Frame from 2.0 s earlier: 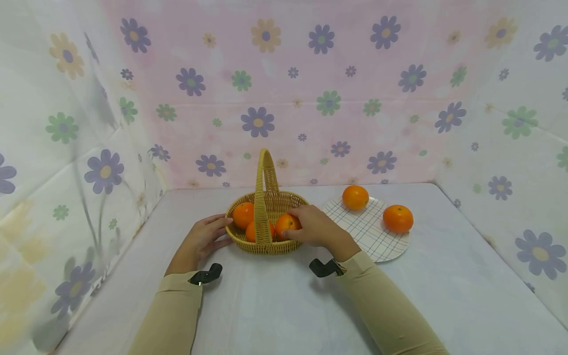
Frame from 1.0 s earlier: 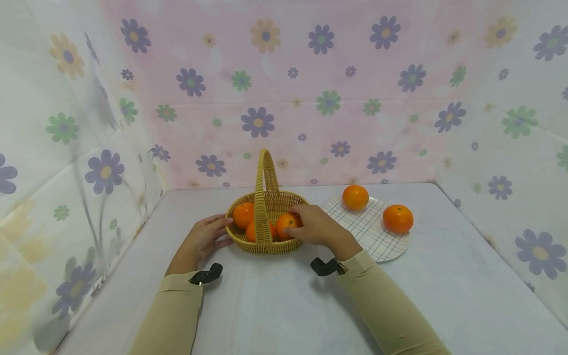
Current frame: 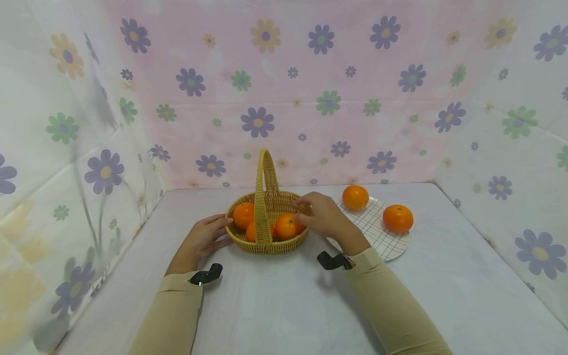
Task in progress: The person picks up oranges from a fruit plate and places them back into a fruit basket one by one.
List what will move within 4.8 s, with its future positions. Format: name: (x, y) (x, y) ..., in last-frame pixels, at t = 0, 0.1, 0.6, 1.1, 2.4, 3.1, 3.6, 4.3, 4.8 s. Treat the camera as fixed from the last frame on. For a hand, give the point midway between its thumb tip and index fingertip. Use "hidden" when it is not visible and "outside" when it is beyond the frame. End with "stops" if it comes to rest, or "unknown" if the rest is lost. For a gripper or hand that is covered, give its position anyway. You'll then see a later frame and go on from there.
orange: (355, 198) (355, 198) (355, 198) (355, 198) (355, 196) (354, 196) (353, 197) (345, 192) (337, 188)
right hand: (289, 210) (292, 207) (311, 192) (331, 182) (347, 188) (342, 195) (344, 196) (339, 190) (329, 185)

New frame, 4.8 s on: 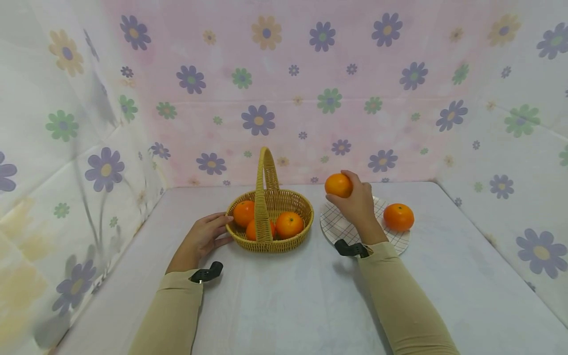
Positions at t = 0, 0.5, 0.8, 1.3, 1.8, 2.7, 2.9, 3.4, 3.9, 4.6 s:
orange: (338, 186) (334, 185) (330, 183) (320, 185) (309, 189) (299, 199) (299, 199) (298, 200) (295, 207) (295, 209)
right hand: (329, 183) (326, 182) (323, 182) (315, 186) (304, 189) (292, 197) (293, 197) (292, 199) (289, 207) (290, 210)

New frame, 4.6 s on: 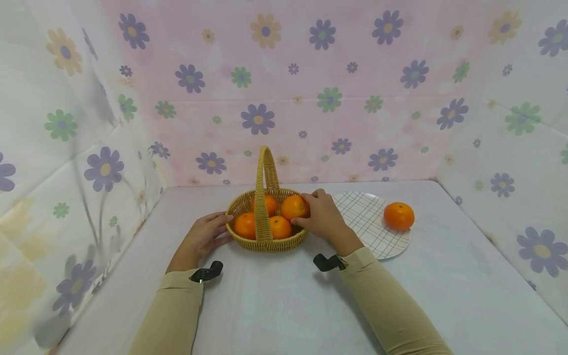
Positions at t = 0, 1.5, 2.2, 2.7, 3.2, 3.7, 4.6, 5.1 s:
right hand: (290, 209) (293, 207) (298, 206) (310, 200) (331, 195) (358, 195) (387, 215) (385, 213)

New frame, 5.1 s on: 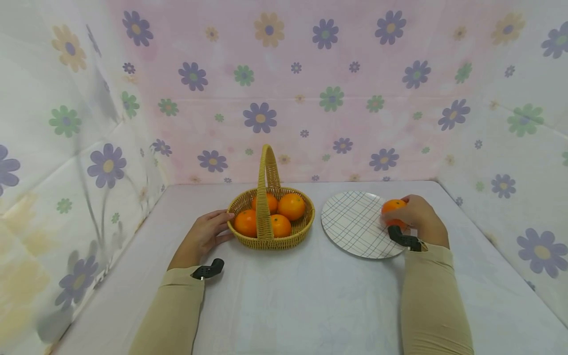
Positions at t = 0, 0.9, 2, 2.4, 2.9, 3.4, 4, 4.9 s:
orange: (395, 213) (374, 200) (329, 192) (310, 196) (293, 199) (282, 201) (276, 200) (269, 201)
right hand: (386, 213) (366, 197) (321, 190) (303, 193) (287, 196) (275, 199) (272, 199) (270, 201)

